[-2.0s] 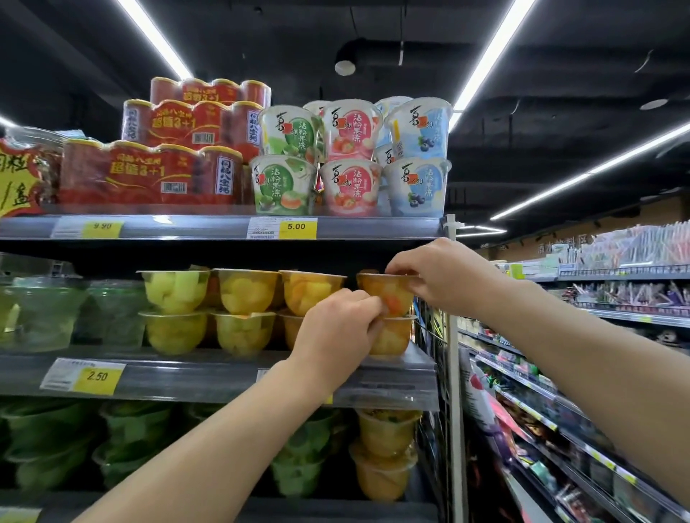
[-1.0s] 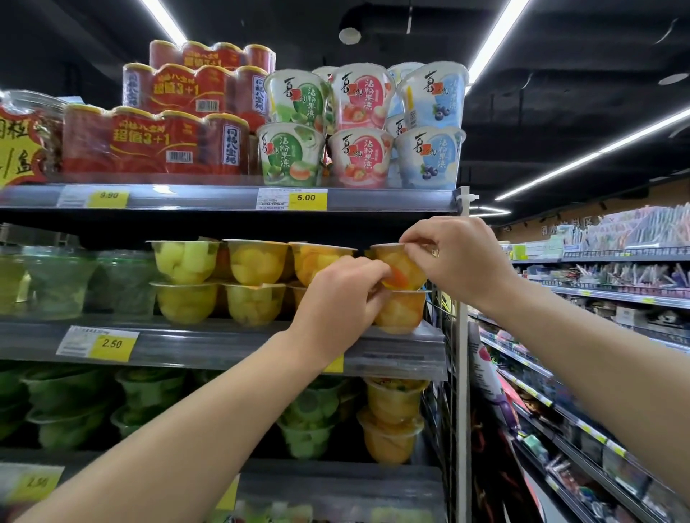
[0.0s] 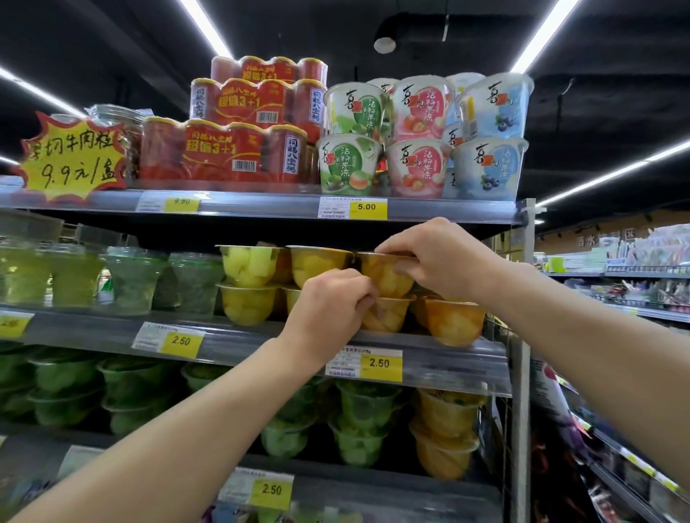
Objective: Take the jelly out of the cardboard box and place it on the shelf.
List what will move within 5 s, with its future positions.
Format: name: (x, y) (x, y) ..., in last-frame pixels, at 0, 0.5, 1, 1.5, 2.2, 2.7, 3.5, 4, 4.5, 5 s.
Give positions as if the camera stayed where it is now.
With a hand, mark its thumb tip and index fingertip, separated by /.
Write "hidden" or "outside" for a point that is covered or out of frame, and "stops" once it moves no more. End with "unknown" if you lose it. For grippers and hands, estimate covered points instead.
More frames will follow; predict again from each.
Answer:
yellow fruit jelly cup: (318, 265) (318, 265) (318, 265) (318, 265) (328, 269) (333, 270) (338, 271) (337, 272) (338, 271) (353, 275)
left hand: (369, 292)/(372, 296) (384, 298)/(381, 300) (377, 292)/(374, 299) (284, 284)/(290, 275) (309, 290)/(308, 292) (290, 280)/(288, 294) (282, 282)/(281, 291) (285, 281)/(285, 293) (273, 282)/(277, 277) (225, 290)/(231, 288)
right hand: (392, 263)/(370, 254) (395, 261)/(384, 255) (388, 261)/(380, 253) (324, 246)/(319, 232) (315, 259)/(312, 247) (329, 251)/(316, 249) (333, 249)/(322, 247) (317, 252)/(309, 243) (316, 254)/(309, 244) (243, 258)/(236, 245)

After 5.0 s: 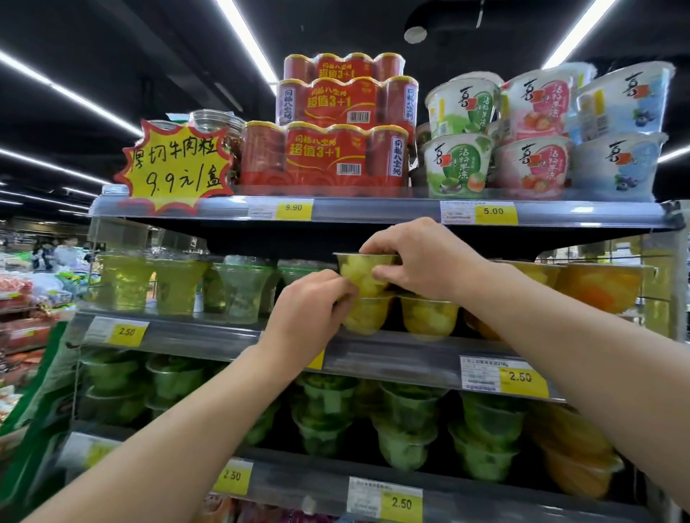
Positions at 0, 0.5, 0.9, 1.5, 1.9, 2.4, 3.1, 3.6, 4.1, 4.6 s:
left hand: (347, 300)/(351, 298) (341, 294)/(348, 295) (284, 269)/(289, 257) (235, 273)/(246, 246) (237, 270)/(249, 245) (188, 250)/(200, 221) (129, 273)/(141, 251) (117, 265)/(141, 241) (89, 319)/(109, 272) outside
right hand: (370, 268)/(357, 253) (380, 258)/(366, 257) (371, 249)/(360, 234) (284, 278)/(284, 254) (292, 274)/(280, 262) (229, 258)/(235, 240) (181, 275)/(183, 255) (169, 275)/(177, 245) (130, 344)/(149, 280) outside

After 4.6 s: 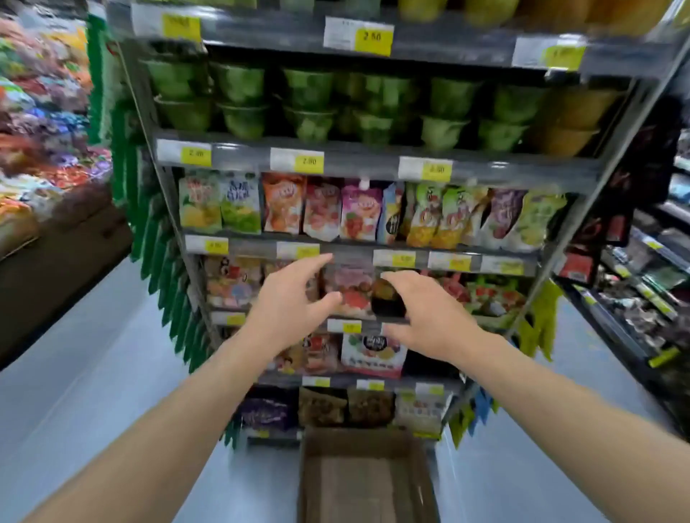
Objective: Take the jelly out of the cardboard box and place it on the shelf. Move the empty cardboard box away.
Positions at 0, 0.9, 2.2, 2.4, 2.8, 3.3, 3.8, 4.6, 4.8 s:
open cardboard box: (364, 483) (364, 483) (360, 483) (364, 484) (367, 484) (351, 505) outside outside outside
left hand: (342, 290)/(333, 248) (346, 502)/(335, 476) (318, 497)/(304, 468) (317, 498)/(304, 467) (300, 505)/(296, 469) outside/(260, 496) outside unknown
right hand: (378, 322)/(380, 266) (405, 522)/(410, 492) (405, 515)/(416, 478) (404, 517)/(414, 480) (425, 505)/(426, 472) (416, 510)/(415, 471) (336, 498)/(315, 450) outside outside

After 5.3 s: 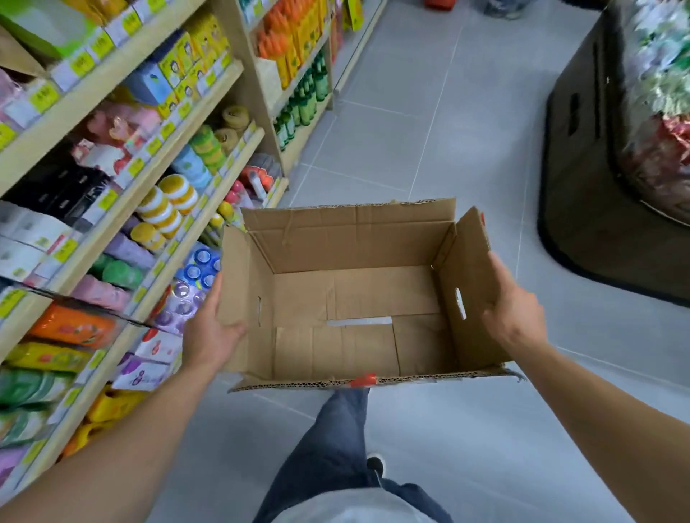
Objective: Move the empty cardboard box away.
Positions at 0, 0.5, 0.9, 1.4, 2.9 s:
open cardboard box: (363, 297) (366, 157) (385, 100) (357, 85) (318, 156)
left hand: (247, 323)/(218, 273) (282, 202)/(252, 166) (326, 155)/(292, 127) (323, 135)/(292, 122) (309, 191)/(290, 188)
right hand: (492, 308)/(492, 250) (460, 140)/(451, 99) (454, 72)/(439, 44) (403, 51)/(383, 32) (339, 132)/(325, 121)

